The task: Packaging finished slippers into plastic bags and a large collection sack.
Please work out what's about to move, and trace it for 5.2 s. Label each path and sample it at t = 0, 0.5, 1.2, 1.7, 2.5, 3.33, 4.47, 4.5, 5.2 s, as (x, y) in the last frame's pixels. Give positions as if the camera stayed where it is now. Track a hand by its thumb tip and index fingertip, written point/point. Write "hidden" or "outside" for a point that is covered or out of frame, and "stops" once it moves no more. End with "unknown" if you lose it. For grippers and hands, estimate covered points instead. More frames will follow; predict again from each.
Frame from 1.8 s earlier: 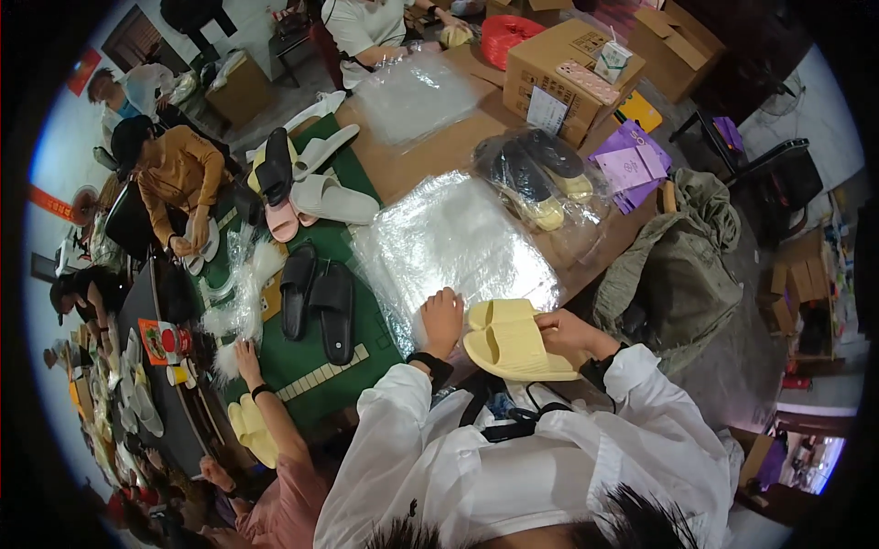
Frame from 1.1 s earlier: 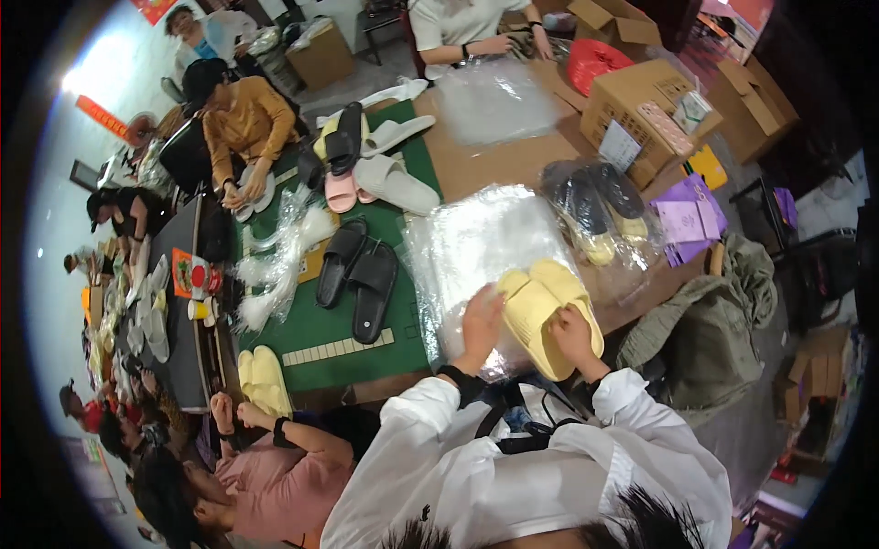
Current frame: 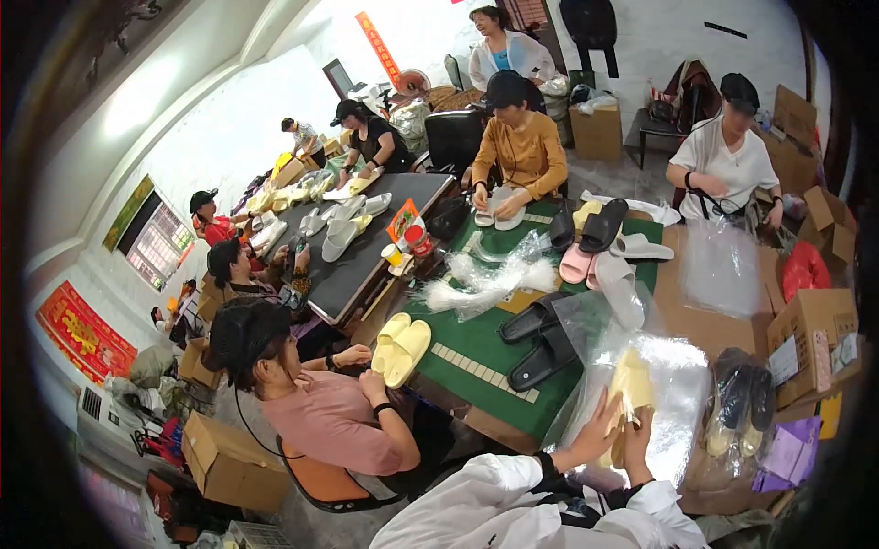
pair of yellow slippers: (630, 398) (630, 386) (648, 378) (640, 383) (632, 396) (751, 368) (745, 354) stops
clear plastic bag: (615, 377) (619, 369) (643, 364) (639, 392) (639, 408) (746, 385) (742, 373) stops
left hand: (617, 429)/(617, 393) (607, 411)/(605, 379) (609, 421)/(615, 415) (618, 451)/(626, 448) (631, 443)/(641, 440) outside (566, 481)/(579, 475) (566, 494)/(578, 489) outside
right hand: (629, 421)/(639, 406) (618, 416)/(628, 400) (645, 400)/(661, 389) (639, 396)/(653, 377) (654, 424)/(650, 413) (762, 402)/(762, 390) (752, 403)/(761, 383) (750, 404)/(758, 386) (738, 403)/(740, 390)

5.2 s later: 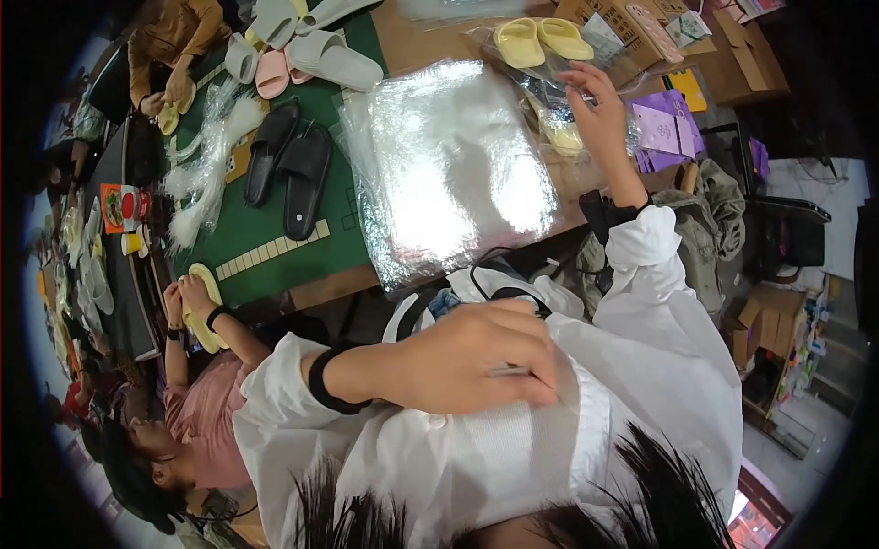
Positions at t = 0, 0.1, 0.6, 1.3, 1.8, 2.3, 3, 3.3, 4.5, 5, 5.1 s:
pair of yellow slippers: (203, 307) (203, 307) (203, 307) (203, 307) (203, 307) (203, 307) (203, 307) (203, 307) (327, 151) (467, 156) (474, 156)
left hand: (540, 400)/(548, 393) (518, 390)/(521, 382) (341, 372)/(329, 365) (366, 405)/(366, 407) (378, 357)/(375, 359) (340, 321)/(372, 317) (360, 357)/(359, 365) (372, 324)/(372, 304) (304, 157)/(302, 136) (459, 210)/(458, 193) (458, 258)/(461, 239)
right hand: (572, 91)/(564, 75) (573, 91)/(565, 75) (640, 354)/(592, 364) (595, 374)/(588, 372) (438, 312)/(430, 309) (367, 309)/(364, 306) (352, 246)/(348, 245) (441, 195)/(437, 195) (423, 210)/(424, 191) (506, 158)/(518, 136) (519, 158)/(530, 137)

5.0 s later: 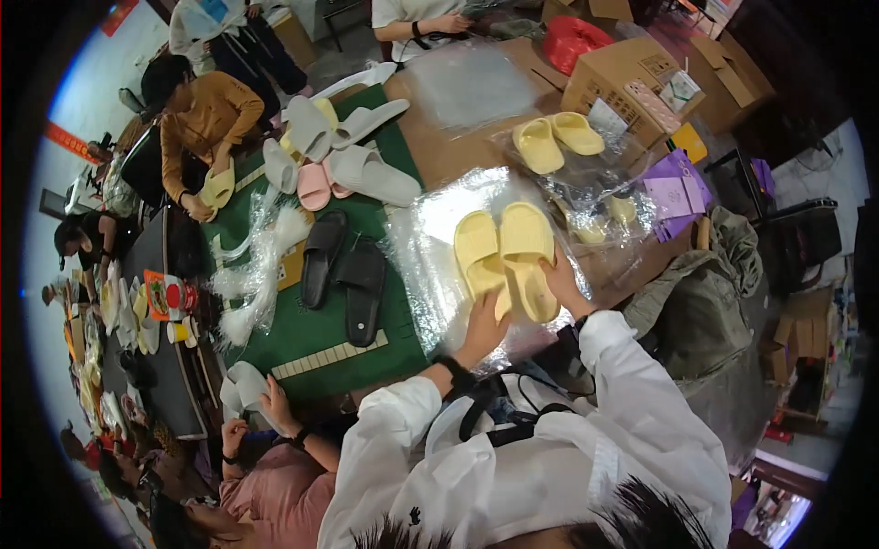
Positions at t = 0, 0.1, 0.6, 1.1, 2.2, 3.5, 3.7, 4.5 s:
pair of yellow slippers: (505, 261) (513, 258) (499, 258) (503, 253) (556, 357) (504, 270) (486, 271) (477, 272)
clear plastic bag: (474, 261) (474, 261) (485, 274) (480, 270) (482, 267) (537, 240) (521, 236) (517, 248)
left hand: (505, 314)/(502, 298) (506, 354)/(507, 337) (497, 352)/(495, 349) (430, 366)/(431, 363) (493, 302)/(492, 297) (504, 526)/(511, 517) (529, 509)/(542, 502) (520, 505)/(520, 500)
right hand: (540, 259)/(548, 236) (551, 255)/(557, 233) (503, 294)/(496, 280) (499, 265)/(502, 239) (570, 364)/(564, 359) (536, 259)/(532, 240) (527, 243)/(529, 223) (515, 258)/(516, 241)

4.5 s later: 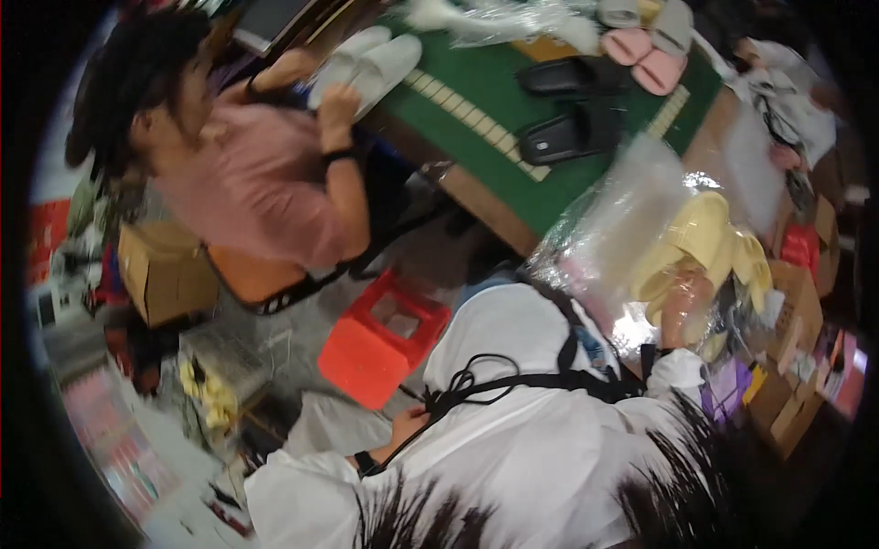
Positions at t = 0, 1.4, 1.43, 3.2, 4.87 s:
pair of yellow slippers: (685, 254) (697, 249) (700, 252) (622, 437) hidden
clear plastic bag: (683, 272) (676, 250) (679, 252) (620, 438) hidden
bagged pair of black slippers: (722, 314) (722, 314) (722, 314) (722, 314) (619, 429)
bagged pair of yellow slippers: (710, 337) (710, 337) (710, 337) (710, 337) (596, 460)
large green woven sack: (686, 454) (686, 454) (686, 454) (649, 458) (626, 447)
left hand: (432, 411)/(433, 406) (644, 242)/(643, 247) (646, 239)/(645, 243) (596, 384)/(594, 378) (600, 387)/(592, 385)
right hand: (679, 276)/(690, 269) (653, 270)/(661, 261) (646, 281)/(653, 271) (746, 323)/(740, 359) (598, 446)/(601, 444)

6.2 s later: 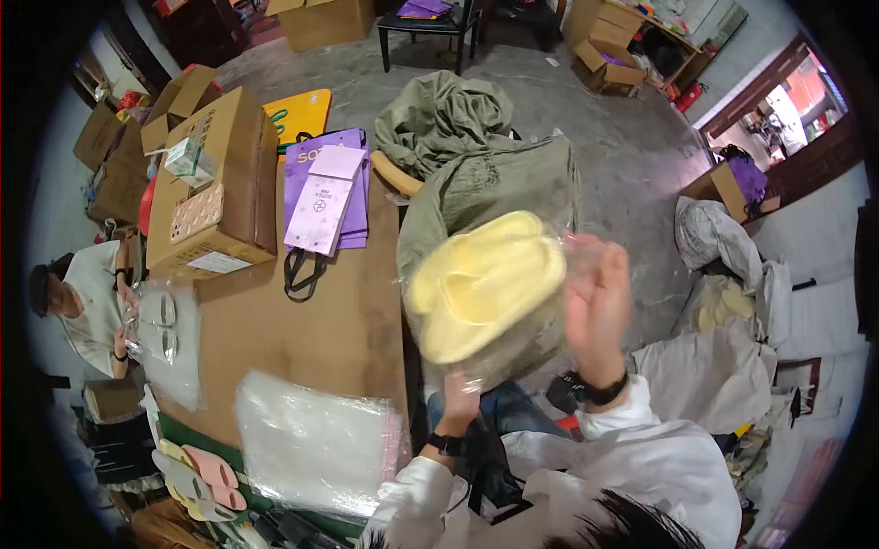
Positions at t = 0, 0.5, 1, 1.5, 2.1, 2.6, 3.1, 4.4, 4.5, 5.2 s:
pair of yellow slippers: (485, 285) (515, 257) (501, 261) (482, 274) (482, 286) stops
clear plastic bag: (488, 296) (522, 265) (501, 271) (489, 285) (496, 295) hidden hidden hidden hidden hidden
large green woven sack: (494, 247) (505, 251) (501, 254) (502, 253) (500, 274) (453, 306) stops
pair of light grey slippers: outside outside outside outside outside outside (326, 546) (305, 441) (305, 443) (313, 433)
left hand: (467, 365)/(466, 354) (423, 358)/(452, 362) (427, 373)/(448, 386) (481, 372)/(453, 350) (473, 368)/(447, 357) (393, 463)/(369, 466) (334, 517)/(327, 519) (399, 466)/(385, 452) (401, 466)/(388, 451) (387, 451)/(360, 447)
right hand: (601, 251)/(591, 250) (571, 257)/(564, 256) (440, 224)/(451, 220) (497, 290)/(501, 279) (564, 315)/(568, 311) (387, 462)/(374, 455) (371, 457)/(362, 441) (333, 428)/(334, 419) (334, 429)/(335, 419) (343, 401)/(325, 390)

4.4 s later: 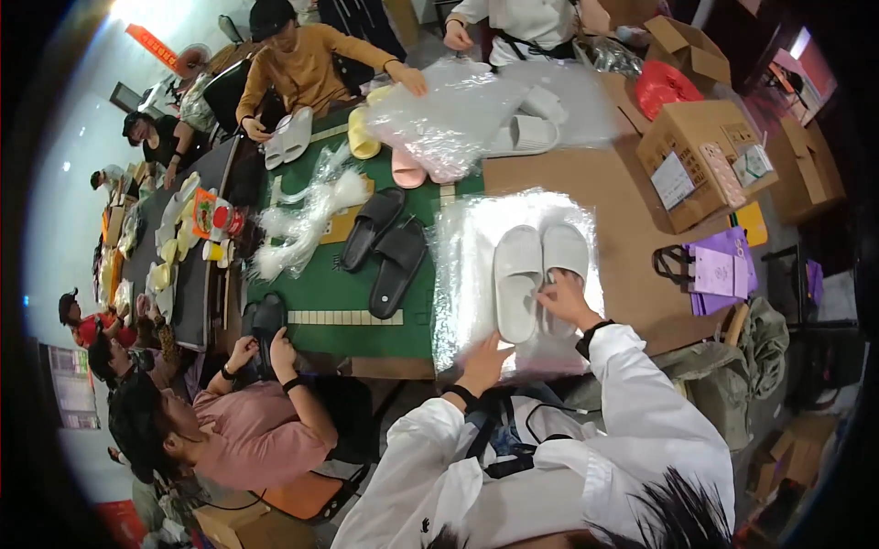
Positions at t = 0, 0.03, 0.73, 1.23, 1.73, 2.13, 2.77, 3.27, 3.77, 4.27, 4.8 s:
pair of light grey slippers: (541, 279) (539, 279) (573, 297) (555, 377) (552, 382) (550, 380) (538, 350) (560, 313) (558, 259) (566, 249) (557, 254)
clear plastic bag: (515, 281) (515, 281) (504, 278) (521, 275) (517, 274) (516, 273) (517, 270) (521, 276) (545, 266) (558, 258) (551, 265)
left hand: (497, 362)/(510, 346) (497, 363)/(511, 349) (511, 348)/(509, 320) (515, 334)/(522, 309) (506, 328)/(513, 318) (510, 310)/(512, 308) (489, 280)/(494, 273) (512, 305)/(530, 284) (535, 326)/(557, 307) (545, 360)/(569, 343) (519, 329)/(521, 297)
right hand: (538, 298)/(543, 296) (538, 299)/(543, 297) (589, 316)/(594, 296) (563, 398)/(555, 378) (558, 405)/(550, 387) (559, 401)/(550, 383) (541, 373)/(546, 363) (556, 319)/(560, 316) (552, 283)/(560, 277) (559, 253)/(568, 251) (544, 242)/(557, 236)

